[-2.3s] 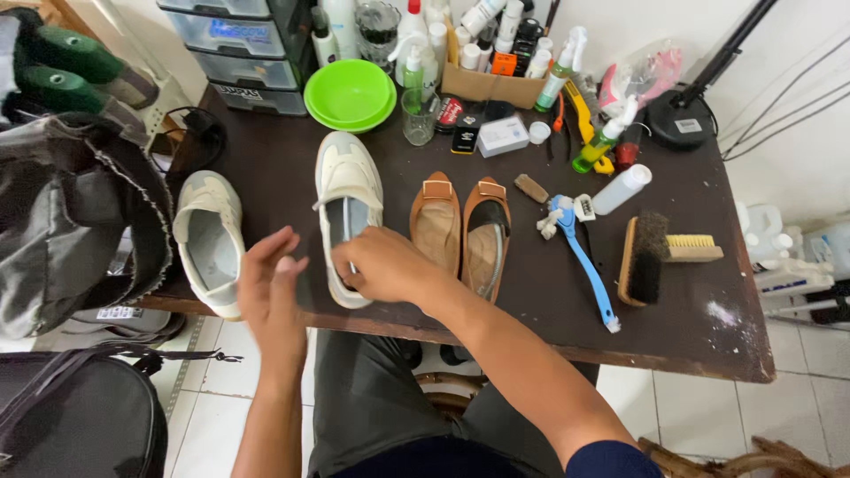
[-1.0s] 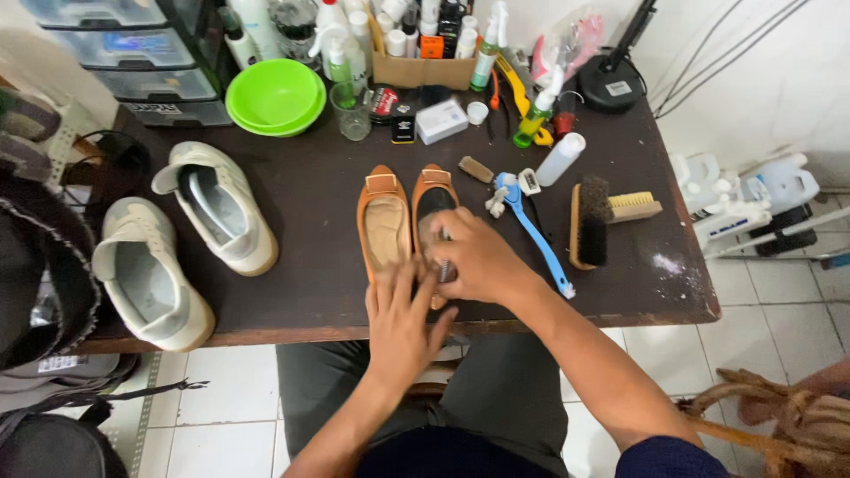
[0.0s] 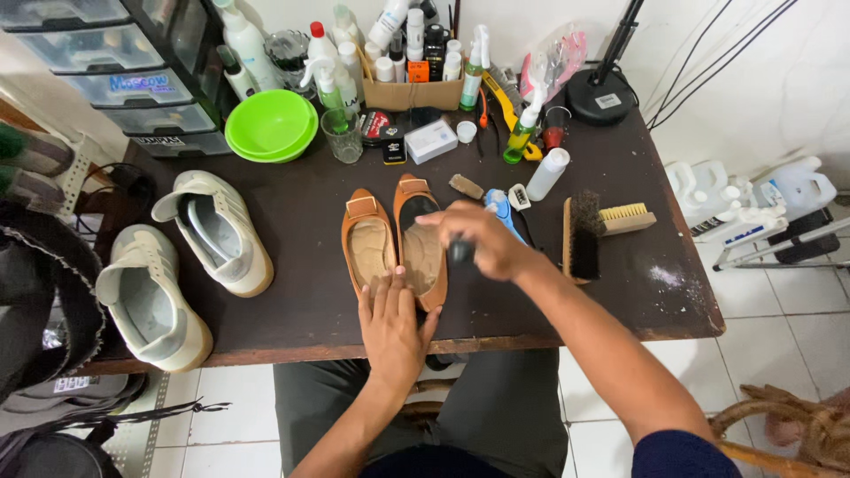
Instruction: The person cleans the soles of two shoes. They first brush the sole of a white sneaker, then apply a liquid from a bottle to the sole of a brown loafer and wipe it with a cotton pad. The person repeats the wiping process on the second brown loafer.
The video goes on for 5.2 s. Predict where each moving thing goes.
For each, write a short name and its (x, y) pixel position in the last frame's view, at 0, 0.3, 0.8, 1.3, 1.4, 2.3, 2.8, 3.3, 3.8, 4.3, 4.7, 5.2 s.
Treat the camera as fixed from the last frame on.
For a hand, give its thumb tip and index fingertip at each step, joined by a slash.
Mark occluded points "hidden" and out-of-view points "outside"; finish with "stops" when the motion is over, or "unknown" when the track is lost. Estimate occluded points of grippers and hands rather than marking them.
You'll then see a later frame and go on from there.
white sneaker: (151, 297) (151, 297) (147, 297) (148, 302) (155, 314) (301, 315) (345, 332) (340, 352) (373, 318) (384, 291) (365, 286) (377, 293)
black shoe tree with spring: (433, 223) (421, 262) (462, 240) (377, 277) (374, 289) (432, 369) (422, 373) (431, 373) (440, 373) (452, 373) (421, 368) (425, 334)
brown loafer with buckle: (421, 244) (408, 216) (397, 238) stops
left hand: (441, 314)/(412, 299) (430, 309)/(417, 297) (137, 319)/(101, 331) (135, 346)/(140, 343) (151, 362)/(149, 344) (222, 345)/(276, 289) (272, 366)/(312, 313) (228, 351)/(310, 278) (322, 364)/(367, 336) (343, 366)/(385, 316) (320, 347)/(348, 298) (325, 328)/(368, 306)
right hand: (468, 257)/(456, 259) (422, 353)/(440, 350) (465, 329)/(476, 294) (419, 344)/(404, 323) (427, 348)/(413, 330) (501, 391)/(481, 369) (438, 392)/(430, 379) (411, 437)/(393, 390) (428, 381)/(411, 388) (491, 314)/(470, 344) (434, 323)/(423, 328) (416, 373)/(429, 353)

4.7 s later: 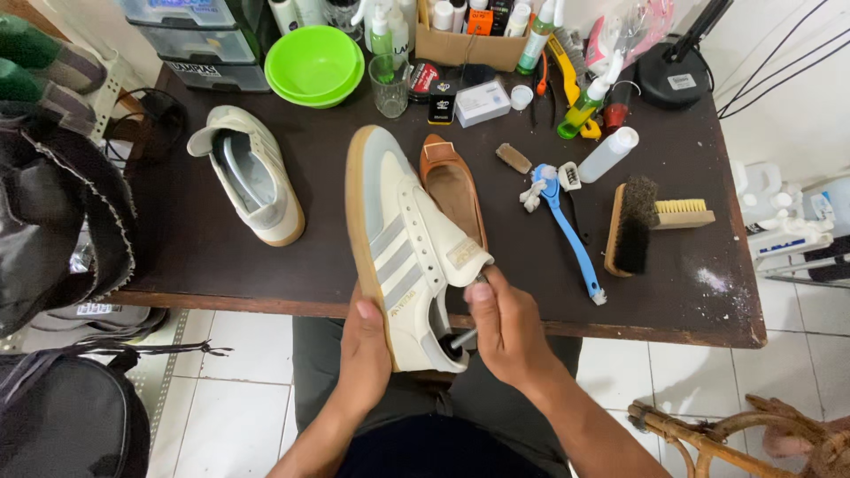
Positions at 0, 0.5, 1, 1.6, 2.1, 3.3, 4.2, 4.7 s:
white sneaker: (409, 250) (418, 259) (425, 243) (392, 243) (312, 285) (189, 217) stops
black shoe tree with spring: (458, 341) (472, 309) (465, 301) (435, 293) (307, 352) (172, 226) stops
brown loafer with buckle: (398, 223) (398, 223) (398, 223) (398, 223) (398, 223) (398, 223) (417, 251) (439, 276)
brown loafer with buckle: (453, 190) (453, 190) (453, 190) (453, 190) (453, 201) (452, 203) (462, 232) (455, 222)
left hand: (366, 309)/(391, 260) (366, 289)/(408, 270) (379, 291)/(403, 257) (346, 289)/(375, 267) (253, 336)/(355, 321) (263, 301)/(224, 289) (354, 215)/(361, 188) (362, 200)/(381, 196)
right hand: (478, 298)/(462, 301) (459, 347)/(472, 329) (451, 318)/(459, 330) (507, 287)/(497, 281) (441, 305)/(423, 275) (437, 303)/(420, 267) (564, 260)/(553, 251) (540, 254)/(530, 245)

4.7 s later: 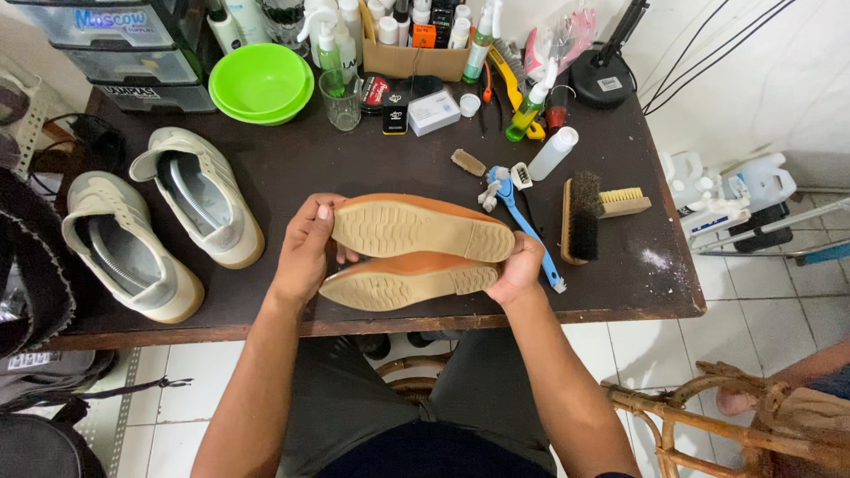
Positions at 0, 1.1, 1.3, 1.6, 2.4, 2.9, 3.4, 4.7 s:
brown loafer with buckle: (409, 283) (338, 194) (345, 201) (318, 174) stops
brown loafer with buckle: (421, 228) (430, 198) (456, 201) (419, 215) (396, 220) (394, 227) (396, 236) (421, 219)
left hand: (326, 214)/(345, 209) (309, 176)/(312, 138) (334, 174)/(336, 154) (309, 214)/(357, 169) (358, 182)/(412, 179) (370, 179)/(402, 158) (371, 187)/(389, 153) (404, 170)/(431, 149)
right hand: (504, 252)/(494, 244) (440, 273)/(400, 230) (468, 271)/(474, 248) (476, 291)/(486, 268) (464, 299)/(470, 297) (459, 296)/(462, 294) (466, 288)/(465, 288) (621, 226)/(620, 187)

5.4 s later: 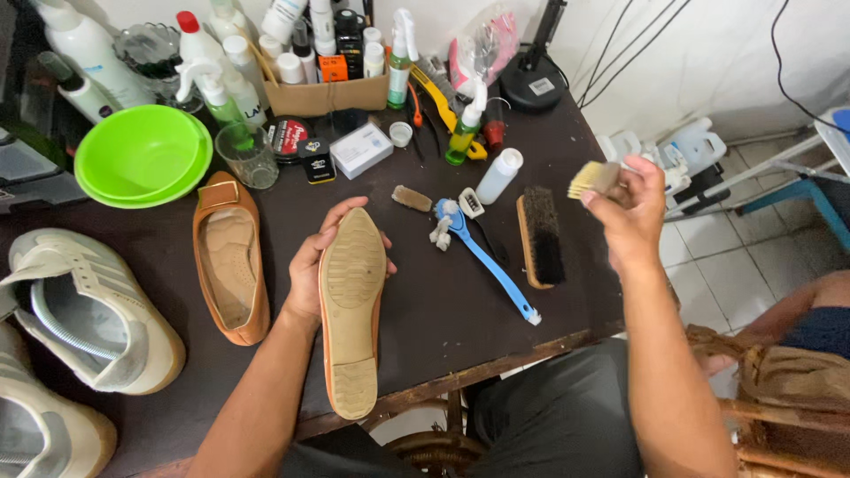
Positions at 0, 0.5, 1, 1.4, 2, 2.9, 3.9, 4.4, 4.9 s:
brown loafer with buckle: (352, 312) (360, 322) (356, 327) (361, 327) (345, 311) (344, 312) (360, 313) (346, 322) (343, 319)
wooden brush with yellow bristles: (596, 182) (403, 244) (397, 300) (404, 283) (572, 206) (563, 209) stops
small translucent white bottle: (499, 177) (499, 177) (499, 177) (499, 177) (499, 177) (499, 177) (427, 259) (375, 262) (377, 260)
white bottle cap: (510, 159) (510, 159) (510, 159) (510, 159) (510, 159) (510, 159) (451, 248) (411, 253) (415, 251)
left hand: (331, 239)/(363, 205) (344, 247)/(374, 218) (357, 254)/(390, 221) (360, 254)/(397, 221) (322, 239)/(358, 201) (320, 243)/(365, 206) (359, 244)/(367, 221) (384, 284)/(391, 257) (381, 282)/(388, 260)
right hand: (586, 202)/(629, 167) (390, 282)/(400, 244) (388, 348)/(386, 306) (391, 324)/(399, 288) (567, 237)/(585, 223) (527, 177)/(521, 145) (432, 264)/(435, 239) (400, 264)/(402, 255) (437, 284)/(396, 241)

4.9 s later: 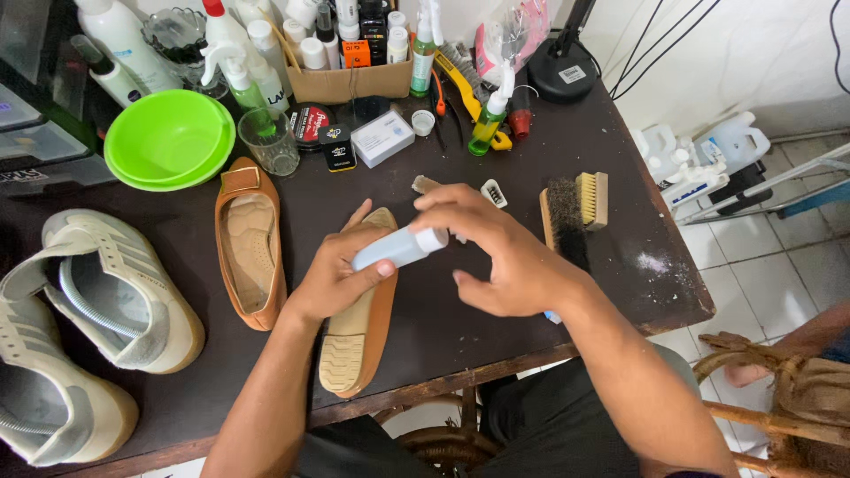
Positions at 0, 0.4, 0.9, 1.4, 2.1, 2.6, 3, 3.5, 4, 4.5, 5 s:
brown loafer with buckle: (359, 308) (358, 307) (359, 311) (374, 312) (373, 315) (375, 314) (371, 314) (365, 300) (364, 299) (368, 281) (371, 293)
small translucent white bottle: (394, 250) (386, 238) (406, 246) (445, 242) (421, 252) (416, 253) (455, 233) (507, 248) (506, 242) stops
white bottle cap: (433, 239) (472, 239) (468, 258) (465, 275) (465, 275) (465, 275) (465, 275) (465, 275) (465, 275) hidden hidden
small white cotton wad: (461, 225) (461, 225) (461, 225) (461, 225) (461, 225) (461, 225) (461, 225) (461, 225) (461, 225) (409, 216) (383, 247)
left hand: (398, 272)/(405, 249) (385, 259)/(395, 244) (403, 271)/(400, 230) (374, 244)/(373, 233) (377, 245)/(400, 220) (379, 247)/(403, 222) (361, 231)/(388, 215) (346, 227)/(378, 201) (327, 227)/(384, 195) (339, 221)/(363, 184) (350, 237)/(366, 189)
right hand: (455, 275)/(414, 228) (464, 262)/(454, 242) (396, 271)/(398, 233) (437, 268)/(431, 222) (419, 259)/(408, 253) (419, 252)/(402, 255) (445, 258)/(452, 216) (509, 270)/(503, 243) (472, 239)/(467, 235) (416, 223)/(409, 218) (385, 258)/(380, 260)

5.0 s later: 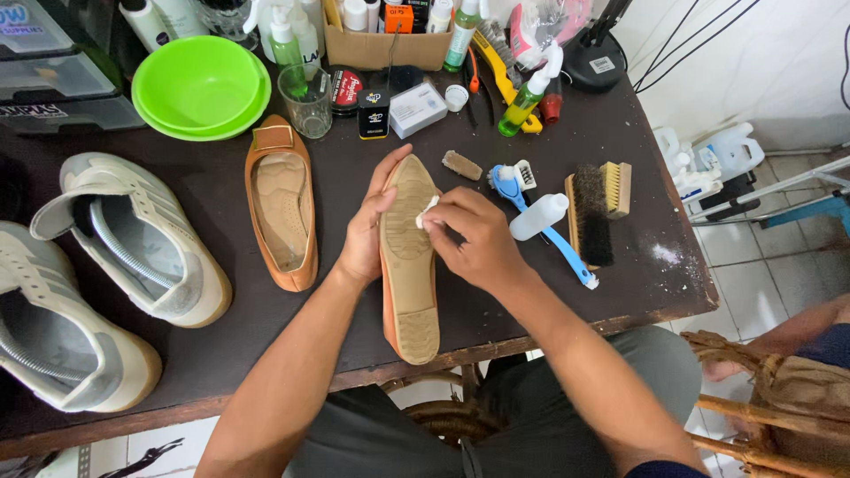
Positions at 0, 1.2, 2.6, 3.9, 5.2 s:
brown loafer with buckle: (409, 259) (420, 272) (424, 281) stops
small white cotton wad: (426, 214) (450, 237) (433, 242) (452, 247) (442, 250)
left hand: (395, 201)/(410, 155) (415, 216)/(438, 171) (424, 221)/(452, 177) (409, 218)/(435, 178) (419, 222)/(446, 183)
right hand: (428, 224)/(423, 226) (462, 242)/(459, 256) (441, 252)/(439, 266) (459, 252)/(456, 270) (451, 255)/(445, 266)

